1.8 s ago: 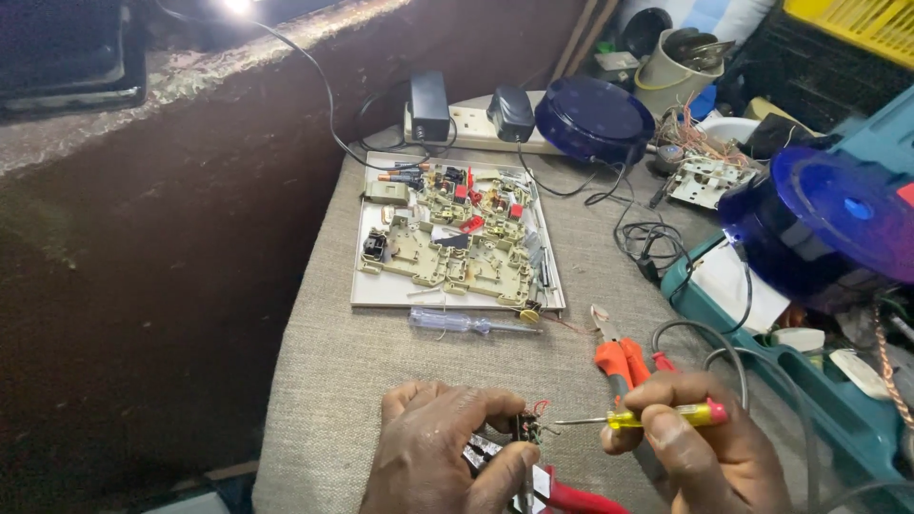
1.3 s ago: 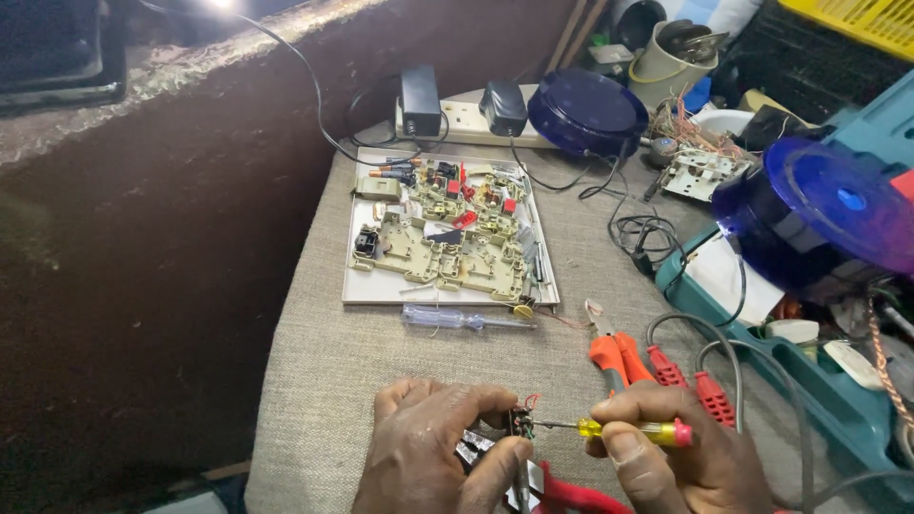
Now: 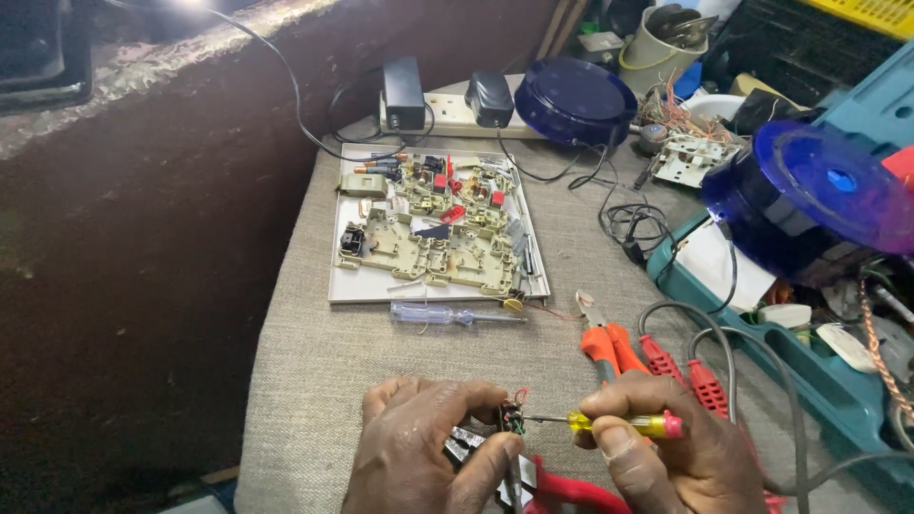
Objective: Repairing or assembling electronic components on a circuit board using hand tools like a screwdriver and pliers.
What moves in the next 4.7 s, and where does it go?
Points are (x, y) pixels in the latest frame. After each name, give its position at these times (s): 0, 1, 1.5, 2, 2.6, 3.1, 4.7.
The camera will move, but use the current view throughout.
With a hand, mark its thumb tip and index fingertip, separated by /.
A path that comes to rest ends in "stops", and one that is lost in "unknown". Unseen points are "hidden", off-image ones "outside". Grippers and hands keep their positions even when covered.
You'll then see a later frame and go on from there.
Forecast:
yellow screwdriver with pink cap: (607, 424) (600, 421) (596, 408) (639, 449) (645, 395) (629, 401) (639, 407)
potentiometer with metal shaft and wire stubs: (510, 421) (510, 420) (511, 425) (514, 387) (515, 380) (522, 385) (521, 386)
left hand: (516, 446)/(510, 401) (516, 446)/(511, 402) (520, 449)/(509, 406) (513, 406)/(514, 370) (515, 398)/(512, 358) (523, 404)/(510, 361) (536, 409)/(480, 445)
right hand: (607, 428)/(592, 413) (595, 420)/(581, 411) (601, 397)/(578, 401) (635, 414)/(618, 440) (646, 380)/(627, 383) (635, 392)/(619, 389) (635, 398)/(624, 399)

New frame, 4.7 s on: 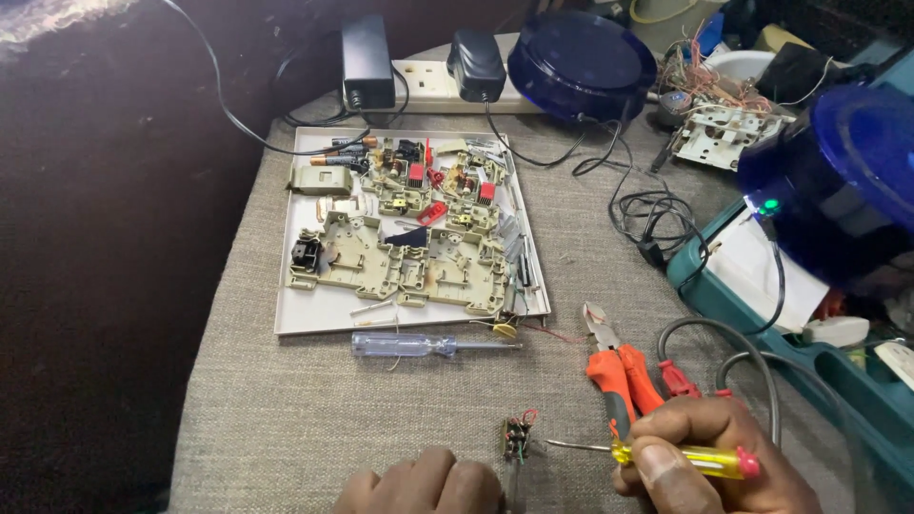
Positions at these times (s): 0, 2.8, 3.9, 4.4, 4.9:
yellow screwdriver with pink cap: (660, 455) (543, 461) hidden (635, 473) (642, 468)
left hand: (533, 474)/(465, 513) (490, 457)/(476, 443) (491, 456)/(485, 448) (490, 456)/(483, 448) (483, 455)/(484, 444)
right hand: (655, 444)/(641, 443) outside/(570, 471) unknown

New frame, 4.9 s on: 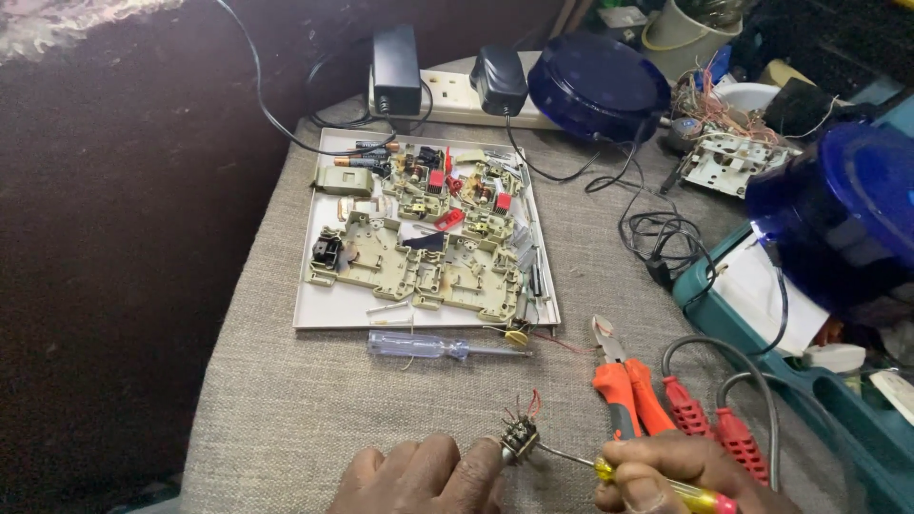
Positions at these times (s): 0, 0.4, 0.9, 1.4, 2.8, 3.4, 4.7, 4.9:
yellow screwdriver with pink cap: (640, 481) (620, 476) (600, 496) (627, 498) (614, 501) (643, 506) (598, 482) (606, 488)
potentiometer with metal shaft and wire stubs: (520, 438) (518, 435) (520, 439) (513, 437) (512, 445) (511, 443) (500, 435) (500, 435)
left hand: (487, 458)/(488, 447) (480, 463)/(486, 445) (482, 475)/(490, 439) (477, 471)/(484, 441) (471, 470)/(481, 439) (474, 468)/(480, 436) (462, 461)/(476, 433) (460, 458)/(474, 433)
right hand: (634, 480)/(612, 457) (600, 477)/(588, 445) (566, 493)/(562, 454) (581, 484)/(612, 483) (591, 504)/(583, 475) (613, 510)/(608, 486) (567, 492)/(572, 447) (581, 498)/(584, 469)

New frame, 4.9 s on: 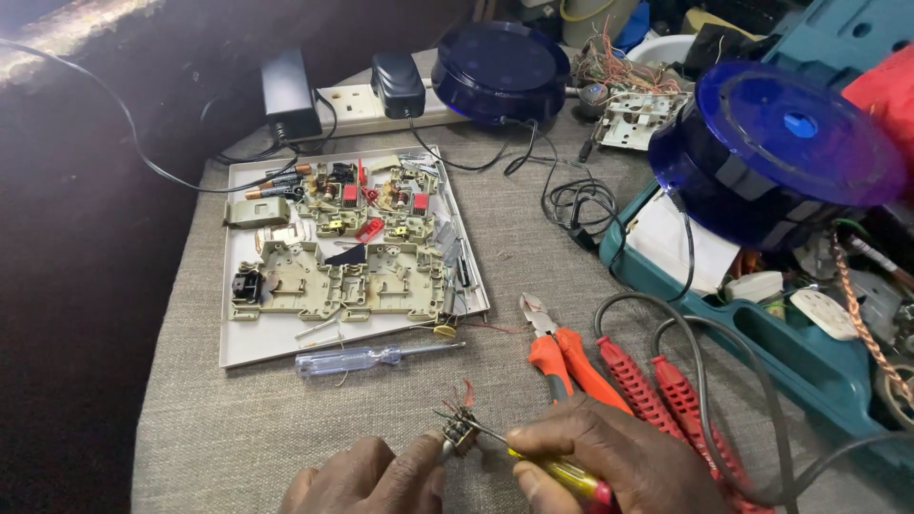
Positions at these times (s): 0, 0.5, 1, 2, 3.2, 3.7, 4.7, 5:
yellow screwdriver with pink cap: (546, 461) (561, 460) (552, 465) (542, 463) (617, 427) (637, 433) (670, 423) (572, 471)
potentiometer with metal shaft and wire stubs: (458, 430) (461, 432) (467, 437) (461, 430) (469, 441) (464, 443) (455, 429) (493, 459)
left hand: (424, 460)/(432, 433) (424, 461)/(436, 439) (430, 460)/(439, 434) (432, 455)/(437, 433) (428, 468)/(435, 435) (429, 469)/(430, 432) (423, 459)/(428, 431) (444, 476)/(452, 450)
right hand: (526, 476)/(521, 448) (536, 467)/(528, 443) (526, 472)/(525, 443) (517, 480)/(512, 439) (608, 402)/(592, 427) (630, 400)/(611, 434) (616, 403)/(598, 444) (499, 496)/(484, 428)

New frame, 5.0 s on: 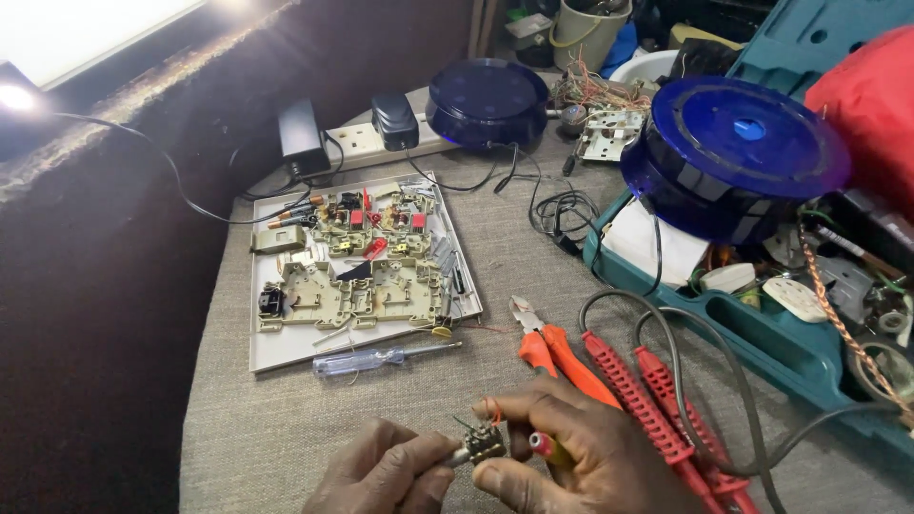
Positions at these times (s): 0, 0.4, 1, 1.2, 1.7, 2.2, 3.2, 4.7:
yellow screwdriver with pink cap: (551, 450) (577, 422) (572, 434) (574, 430) (575, 438) (565, 439) stops
potentiometer with metal shaft and wire stubs: (483, 444) (505, 412) (498, 428) (501, 424) (500, 432) stops
left hand: (441, 461)/(447, 438) (427, 462)/(420, 419) (411, 449)/(417, 475) (408, 450)/(417, 487) (396, 446)/(420, 492) (416, 452)/(415, 475) (403, 454)/outside (406, 451)/(413, 493)
right hand: (485, 473)/(473, 416) (503, 439)/(495, 401) (504, 455)/(494, 417) (502, 452)/(496, 412) (501, 462)/(490, 417) (496, 460)/(487, 426) stops

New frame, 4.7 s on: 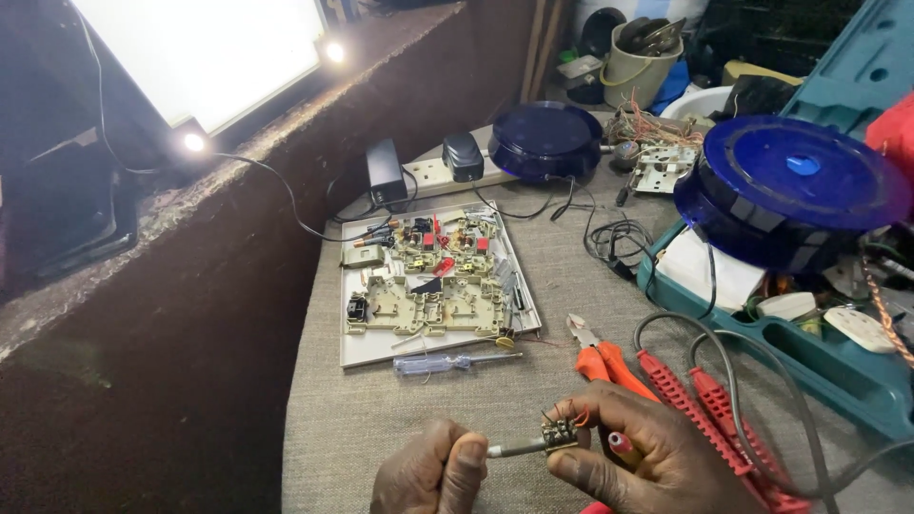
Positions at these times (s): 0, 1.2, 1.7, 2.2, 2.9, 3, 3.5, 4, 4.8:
left hand: (478, 438)/(480, 481) (488, 443)/(491, 444) (484, 438)/(491, 458) (476, 437)/(482, 483) (473, 428)/(480, 492) (476, 431)/(480, 482) (473, 440)/(487, 439) (474, 431)/(484, 473) (469, 435)/(475, 466)
right hand: (557, 459)/(547, 430) (562, 457)/(553, 418) (559, 457)/(551, 411) (553, 466)/(551, 431) (549, 466)/(544, 428) (548, 467)/(542, 432) (552, 462)/(548, 422) stops

